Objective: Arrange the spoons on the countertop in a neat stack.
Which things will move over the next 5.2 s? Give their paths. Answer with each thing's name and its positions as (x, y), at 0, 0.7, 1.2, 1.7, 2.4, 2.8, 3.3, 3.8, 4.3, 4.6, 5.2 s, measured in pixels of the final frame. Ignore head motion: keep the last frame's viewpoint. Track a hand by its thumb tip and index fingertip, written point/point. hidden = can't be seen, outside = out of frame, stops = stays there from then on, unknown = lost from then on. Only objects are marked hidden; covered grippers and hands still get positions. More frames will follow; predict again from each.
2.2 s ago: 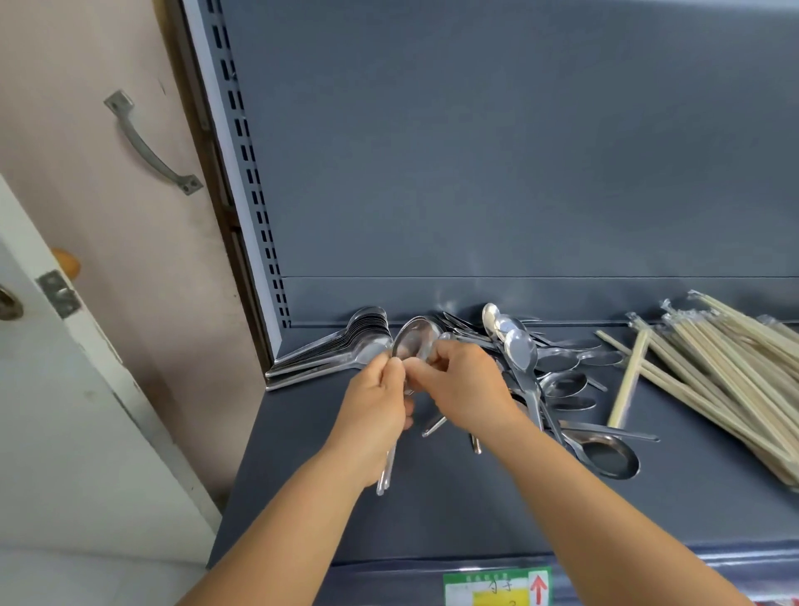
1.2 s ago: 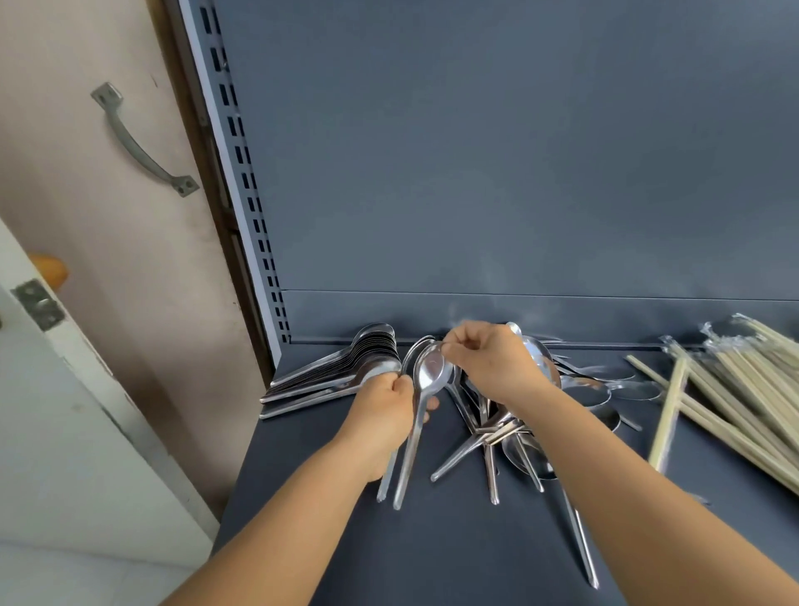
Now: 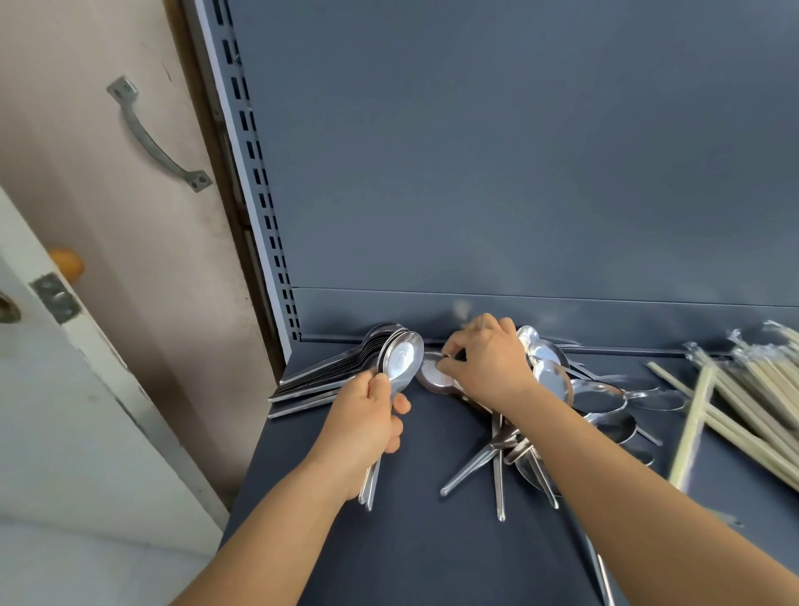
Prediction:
bunch of steel spoons: (385, 410) (399, 410) (423, 455) (476, 458) (486, 443) (465, 460) (457, 464) (445, 465) (475, 469) (468, 471) (517, 450)
steel spoon: (469, 396) (417, 402) hidden hidden hidden hidden hidden hidden hidden hidden hidden
steel spoon: hidden hidden hidden (548, 404) (512, 440) (470, 466) hidden hidden hidden hidden hidden
steel spoon: hidden hidden hidden outside outside outside (629, 572) (617, 558) outside hidden hidden
steel spoon: hidden hidden hidden hidden hidden hidden hidden hidden (630, 482) (623, 474) (611, 461)
left hand: (380, 381)/(399, 391) (387, 374)/(418, 379) (427, 417)/(438, 442) (479, 423)/(497, 448) (500, 405)/(516, 423) (465, 422)/(482, 440) (461, 434)/(472, 447) (451, 433)/(462, 449) (475, 423)/(500, 439) (488, 424)/(487, 450) (523, 414)/(536, 440)
right hand: (436, 357)/(439, 355) (431, 359)/(432, 370) (487, 390)/(477, 408) (589, 439)/(590, 439) (521, 453)/(532, 489) (584, 426)/(559, 422) (545, 441)/(554, 412) (537, 429)/(550, 427) (499, 438)/(475, 452) (565, 419)/(543, 396) (674, 429)/(657, 435)

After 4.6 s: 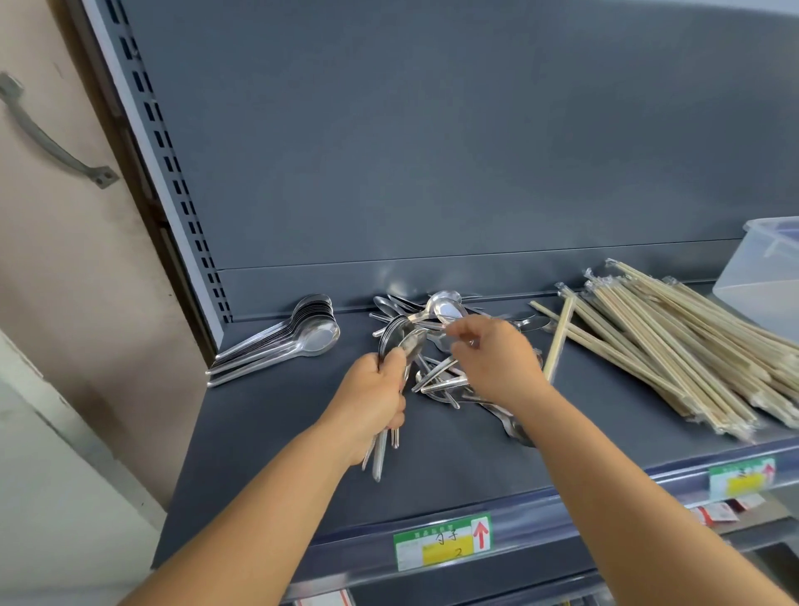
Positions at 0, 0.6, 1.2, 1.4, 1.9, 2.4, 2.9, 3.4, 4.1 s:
bunch of steel spoons: (387, 390) (423, 367) (374, 382) (318, 386) (279, 363) (281, 359) hidden hidden hidden
steel spoon: (499, 369) (494, 366) (382, 385) hidden hidden hidden hidden hidden hidden
left hand: (400, 352)/(399, 371) (426, 340)/(435, 356) (396, 336)/(406, 365) (332, 363)/(340, 380) (279, 348)/(288, 333) (324, 361)/(324, 341) (445, 352)/(443, 328) (423, 349)/(414, 332) (402, 324)/(397, 340)
right hand: (459, 341)/(443, 328) (538, 337)/(526, 343) (412, 321)/(425, 318) (365, 331)/(360, 331) (332, 332)/(336, 328) (337, 343)/(348, 321) (477, 342)/(469, 323) (457, 332)/(454, 319) (505, 291)/(488, 292)

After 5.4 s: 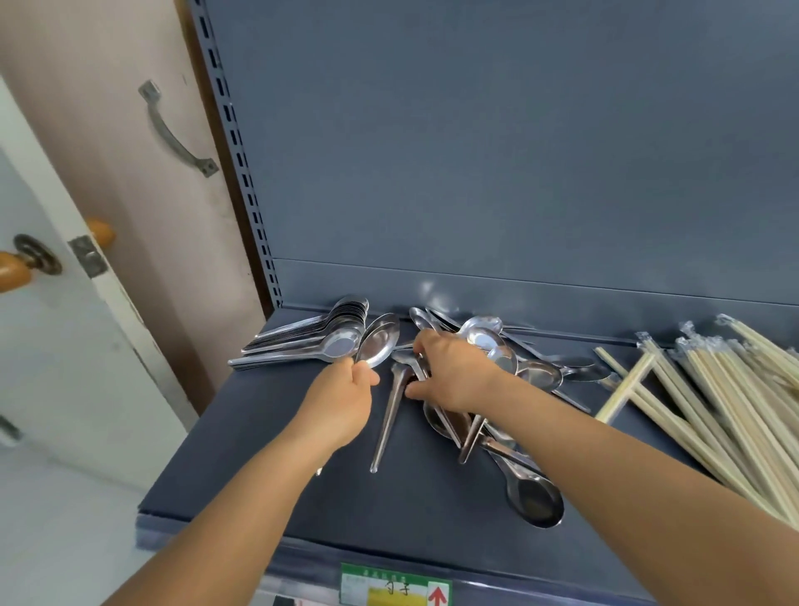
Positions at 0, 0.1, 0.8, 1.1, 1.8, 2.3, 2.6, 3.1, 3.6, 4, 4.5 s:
bunch of steel spoons: (355, 381) (356, 384) (389, 387) (378, 388) (317, 405) (339, 392) (339, 392) (412, 373) (430, 366) (436, 370) (452, 372)
steel spoon: (434, 387) (437, 379) (429, 365) (398, 383) hidden hidden hidden hidden hidden hidden hidden
steel spoon: hidden hidden hidden hidden (401, 429) (401, 433) (384, 403) hidden hidden hidden hidden
steel spoon: hidden hidden hidden hidden (479, 396) (479, 396) (479, 396) (487, 399) (490, 401) (496, 390) (469, 378)
left hand: (359, 364)/(379, 379) (358, 364)/(380, 379) (396, 349)/(414, 364) (388, 349)/(402, 360) (316, 378)/(333, 391) (338, 368)/(350, 384) (337, 366)/(351, 375) (421, 355)/(436, 367) (432, 345)/(449, 360) (440, 348)/(454, 365) (461, 348)/(474, 369)
right hand: (407, 383)/(419, 347) (421, 373)/(425, 342) (411, 346)/(412, 373) (379, 350)/(395, 373) (391, 374)/(402, 367) (370, 388)/(381, 372) (398, 364)/(400, 362) (466, 338)/(473, 338) (506, 341)/(501, 349) (526, 330)/(517, 340) (501, 320)/(497, 328)

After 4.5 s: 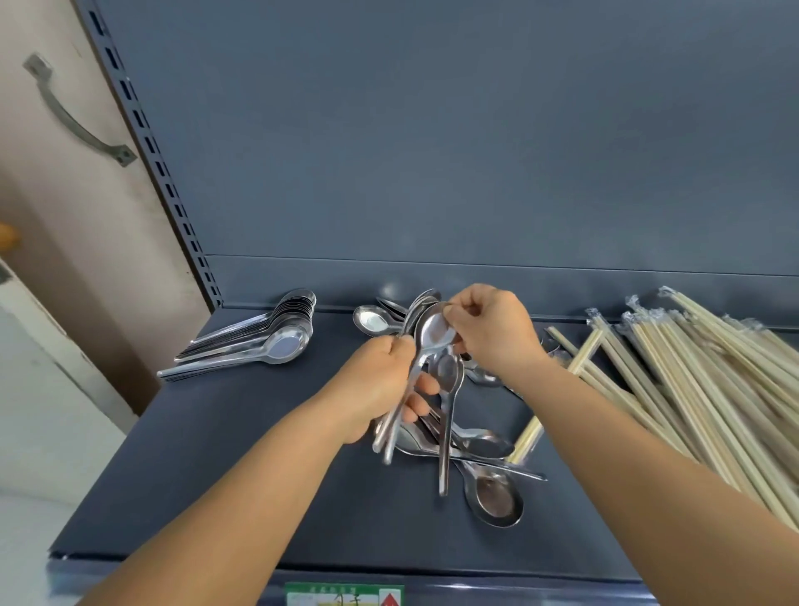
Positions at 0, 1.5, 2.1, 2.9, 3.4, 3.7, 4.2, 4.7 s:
bunch of steel spoons: (402, 365) (370, 384) (348, 416) (329, 416) (326, 403) (346, 399) (389, 399) (415, 395)
steel spoon: (447, 412) (447, 412) (420, 419) hidden hidden hidden hidden hidden
steel spoon: (459, 456) (459, 456) (459, 456) (433, 415) (378, 395) (370, 393) hidden hidden
steel spoon: (464, 435) hidden hidden hidden hidden hidden hidden (482, 434)
left hand: (409, 340)/(424, 360) (377, 354)/(398, 375) (354, 393)/(376, 411) (327, 388)/(354, 401) (326, 385)/(342, 389) (343, 378)/(367, 389) (410, 373)/(417, 392) (428, 381)/(442, 401)
right hand: (451, 307)/(446, 316) (398, 332)/(414, 351) (407, 428)/(421, 424) (450, 413)/(454, 432) (386, 401)/(380, 420) (375, 399)/(372, 411) (411, 398)/(403, 422) (503, 453)/(528, 455)

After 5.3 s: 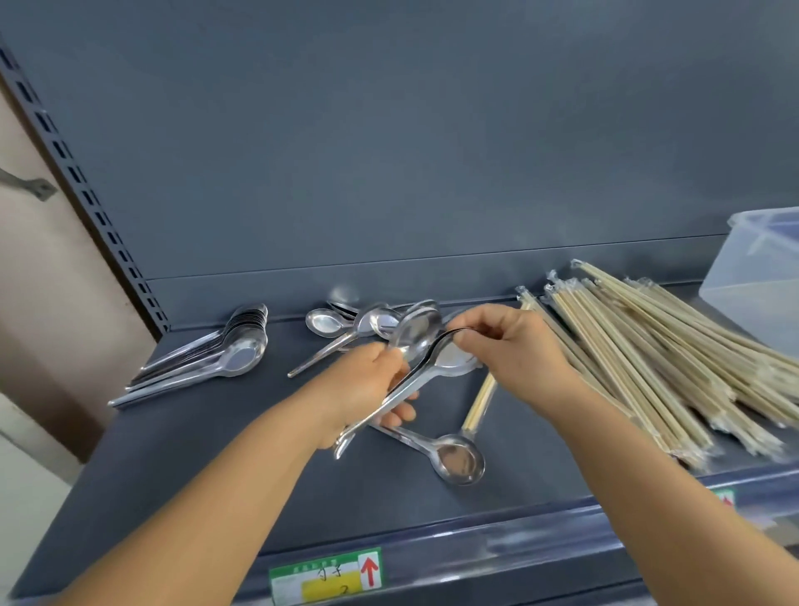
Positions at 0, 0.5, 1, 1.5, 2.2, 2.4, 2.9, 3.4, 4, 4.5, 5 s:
bunch of steel spoons: (390, 369) (378, 402) (368, 394) (358, 409) (313, 367) (313, 351) (341, 367) (358, 360) (365, 349) (399, 359) (404, 353)
steel spoon: (431, 446) (431, 446) (412, 441) (364, 406) hidden hidden hidden hidden hidden hidden hidden
steel spoon: hidden hidden hidden hidden (375, 361) (366, 362) (353, 371) hidden hidden hidden hidden
left hand: (398, 354)/(411, 373) (388, 386)/(396, 406) (378, 382)/(384, 397) (375, 382)/(381, 408) (320, 354)/(330, 366) (318, 338)/(328, 352) (352, 344)/(364, 370) (365, 344)/(368, 357) (373, 336)/(378, 354) (414, 341)/(423, 359) (411, 342)/(420, 360)
right hand: (456, 335)/(447, 331) (429, 405)/(452, 380) (461, 392)/(446, 400) (401, 350)/(413, 349) (411, 335)/(405, 341) (405, 325)/(394, 332) (385, 323)/(385, 314) (453, 331)/(446, 312) (455, 330)/(451, 334) (463, 321)/(465, 323) (484, 330)/(490, 310)

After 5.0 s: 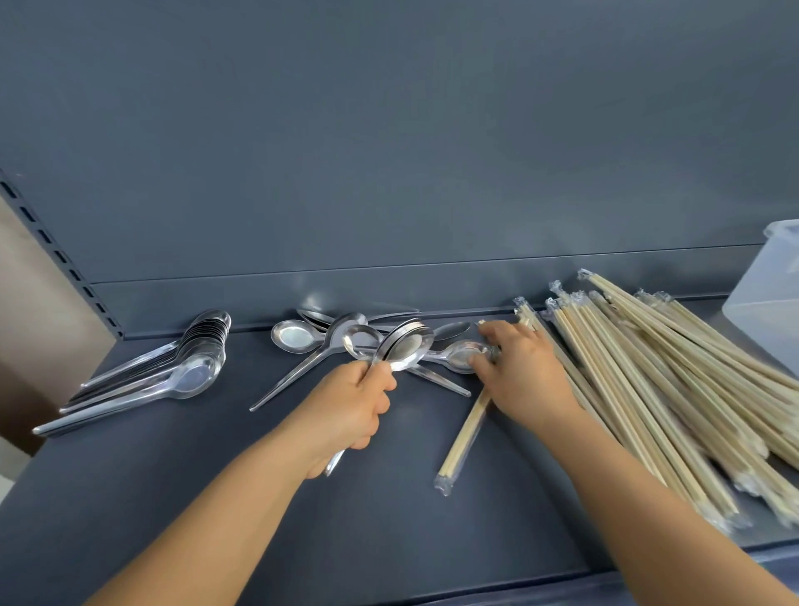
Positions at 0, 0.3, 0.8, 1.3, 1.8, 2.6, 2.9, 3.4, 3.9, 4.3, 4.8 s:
bunch of steel spoons: (376, 381) (373, 374) (367, 366) (372, 374) (349, 358) (241, 401) (171, 433) (123, 397) (154, 388) (179, 387) (166, 414)
stack of nested steel spoons: (151, 371) (151, 371) (151, 371) (151, 371) (151, 371) (151, 371) (151, 371) (151, 371) (151, 371) (182, 350) (163, 369)
steel spoon: (443, 357) (434, 366) (395, 373) hidden hidden hidden hidden hidden hidden hidden hidden
steel spoon: (437, 334) (437, 334) (434, 335) (431, 335) (439, 324) (265, 395) hidden hidden hidden hidden hidden
left hand: (385, 368)/(395, 389) (381, 357)/(389, 379) (375, 346)/(387, 370) (378, 352)/(390, 376) (351, 337)/(367, 361) (246, 367)/(274, 396) (185, 398)/(208, 425) (128, 392)/(132, 388) (168, 386)/(156, 340) (196, 375)/(192, 327) (208, 380)/(188, 324)
right hand: (473, 352)/(482, 326) (482, 344)/(474, 348) (452, 327)/(446, 336) (459, 317)/(473, 302) (493, 287)/(483, 291) (306, 316)/(297, 327) (221, 345)/(225, 336) (190, 368)/(202, 367) (212, 361)/(225, 347) (231, 362)/(253, 333) (284, 364)/(275, 346)

